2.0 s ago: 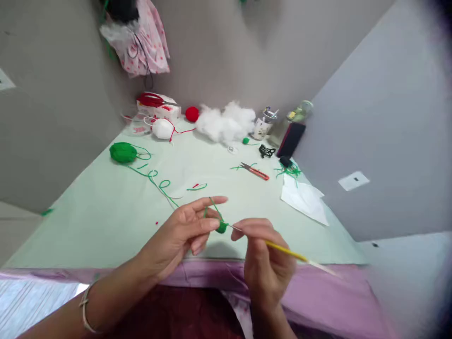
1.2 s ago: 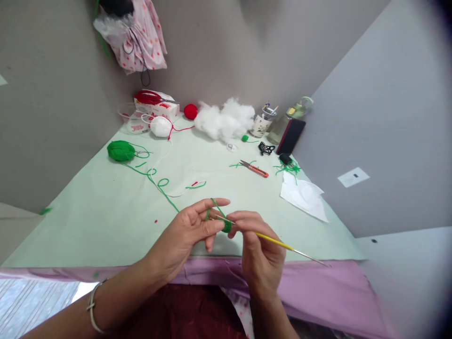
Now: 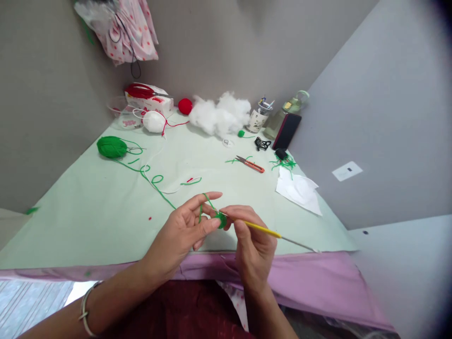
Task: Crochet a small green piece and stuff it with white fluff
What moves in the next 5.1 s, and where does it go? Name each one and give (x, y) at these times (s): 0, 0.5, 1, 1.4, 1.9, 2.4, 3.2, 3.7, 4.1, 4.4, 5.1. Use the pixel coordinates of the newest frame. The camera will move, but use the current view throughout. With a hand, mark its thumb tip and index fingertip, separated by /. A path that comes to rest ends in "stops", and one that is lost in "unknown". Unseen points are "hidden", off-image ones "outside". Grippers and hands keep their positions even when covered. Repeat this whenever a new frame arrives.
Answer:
yellow-handled crochet hook: (262, 229) (262, 222) (276, 222) (233, 263) (261, 235) (263, 222) (248, 271) (269, 223) (276, 226) (266, 217) (276, 234)
small green crochet piece: (222, 220) (223, 220) (222, 219) (220, 216) (223, 220) (222, 218) (217, 216) (222, 221) (214, 210) (222, 215) (218, 217)
left hand: (227, 215)/(223, 193) (227, 212)/(227, 197) (225, 216)/(225, 198) (225, 214)/(224, 199) (228, 215)/(225, 197) (226, 214)/(227, 201) (222, 216)/(219, 195) (226, 213)/(226, 197) (220, 206)/(225, 197) (223, 210)/(225, 195) (218, 213)/(221, 199)
right hand: (235, 218)/(224, 215) (240, 214)/(230, 214) (252, 218)/(239, 216) (223, 232)/(213, 221) (231, 221)/(222, 214) (238, 214)/(228, 212) (225, 236)/(216, 224) (248, 216)/(236, 215) (246, 217)/(236, 213) (241, 211)/(231, 210) (248, 225)/(235, 219)

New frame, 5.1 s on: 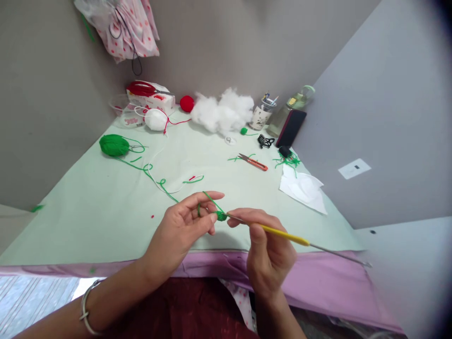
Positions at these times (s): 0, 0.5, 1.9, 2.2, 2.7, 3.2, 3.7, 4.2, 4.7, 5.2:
yellow-handled crochet hook: (281, 234) (253, 261) (264, 214) (264, 221) (273, 217) (273, 213) (274, 235) (244, 262) (268, 223) (268, 219)
left hand: (221, 212)/(224, 197) (228, 216)/(223, 192) (227, 219)/(229, 196) (230, 210)/(231, 196) (227, 211)/(227, 194) (227, 212)/(227, 197) (222, 216)/(226, 198) (231, 215)/(225, 193) (231, 214)/(231, 198) (230, 211)/(230, 196)
right hand: (252, 224)/(239, 218) (227, 232)/(219, 218) (247, 208)/(236, 207) (241, 212)/(231, 209) (249, 211)/(241, 212) (255, 209)/(244, 211) (242, 226)/(236, 222) (226, 226)/(220, 218) (241, 213)/(232, 211) (244, 212)/(237, 211)

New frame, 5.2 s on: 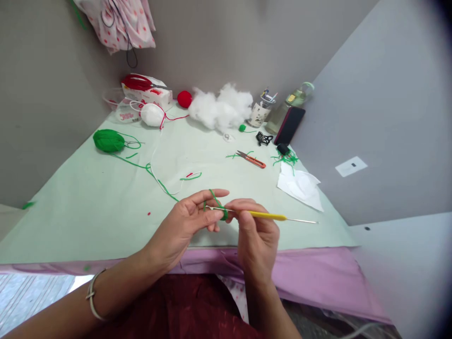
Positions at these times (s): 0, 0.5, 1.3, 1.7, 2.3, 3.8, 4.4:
yellow-handled crochet hook: (266, 216) (262, 221) (281, 233) (283, 231) (281, 234) (258, 248) (273, 236)
left hand: (228, 208)/(228, 193) (228, 209)/(225, 190) (228, 214)/(223, 189) (227, 209)/(224, 208) (228, 214)/(223, 211) (230, 211)/(222, 190) (224, 209)/(220, 185)
right hand: (242, 209)/(235, 208) (237, 213)/(232, 213) (255, 217)/(240, 213) (256, 219)/(240, 220) (253, 219)/(236, 219) (233, 221)/(223, 213) (243, 219)/(232, 216)

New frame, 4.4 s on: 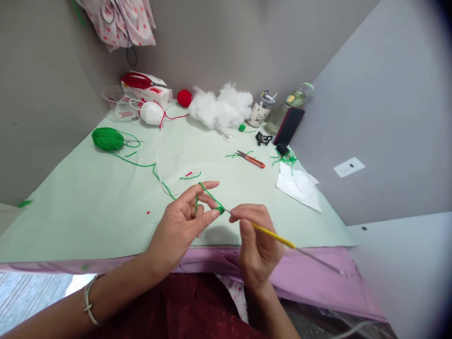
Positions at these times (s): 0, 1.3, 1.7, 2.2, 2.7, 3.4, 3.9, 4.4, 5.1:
yellow-handled crochet hook: (272, 235) (278, 223) (264, 212) (269, 208) (274, 233) (278, 224) (266, 228) (262, 217) (275, 226)
left hand: (223, 208)/(219, 184) (227, 205)/(227, 193) (227, 210)/(226, 195) (220, 203)/(224, 196) (223, 210)/(223, 194) (223, 205)/(225, 191) (225, 205)/(228, 195) (228, 211)/(224, 188) (223, 211)/(221, 191)
right hand: (243, 218)/(231, 216) (248, 211)/(238, 210) (241, 206)/(232, 208) (252, 205)/(241, 210) (242, 219)/(230, 222) (248, 214)/(236, 213) (238, 213)/(229, 208) (236, 209)/(227, 207) (246, 216)/(234, 215)

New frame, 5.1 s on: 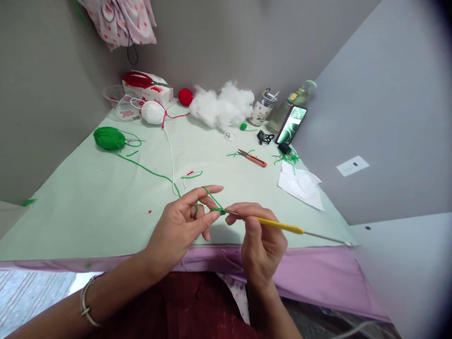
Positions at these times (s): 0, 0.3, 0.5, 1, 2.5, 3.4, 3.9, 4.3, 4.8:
yellow-handled crochet hook: (278, 225) (271, 239) (233, 261) (246, 249) (279, 219) (247, 264) (236, 265) (247, 238) (255, 216)
small green crochet piece: (222, 211) (219, 211) (220, 209) hidden (226, 212) (203, 210) (203, 209) (200, 213) (203, 214)
left hand: (225, 210)/(223, 190) (224, 211)/(220, 190) (228, 208)/(224, 188) (229, 207)/(229, 192) (230, 207)/(231, 190) (211, 208)/(203, 175) (208, 210)/(199, 179) (213, 217)/(204, 180) (207, 206)/(206, 185)
right hand: (248, 215)/(236, 214) (237, 224)/(227, 217) (222, 225)/(213, 215) (228, 217)/(220, 209) (250, 209)/(239, 213) (216, 227)/(206, 218) (211, 227)/(204, 216) (211, 222)/(198, 214) (227, 209)/(215, 209)

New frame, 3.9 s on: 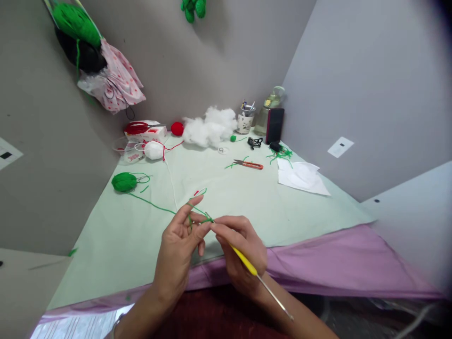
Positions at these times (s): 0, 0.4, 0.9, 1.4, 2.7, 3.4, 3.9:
yellow-handled crochet hook: (245, 261) (248, 236) (250, 217) (252, 209) (258, 213) (257, 213) (235, 263)
left hand: (214, 222)/(202, 198) (219, 226)/(207, 198) (212, 218)/(209, 201) (211, 222)/(209, 204) (212, 214)/(214, 204) (214, 219)/(213, 206) (216, 221)/(212, 201)
right hand: (221, 235)/(210, 226) (218, 230)/(205, 226) (228, 216)/(218, 219) (234, 212)/(222, 217) (232, 211)/(223, 212) (236, 215)/(225, 219) (220, 234)/(207, 228)

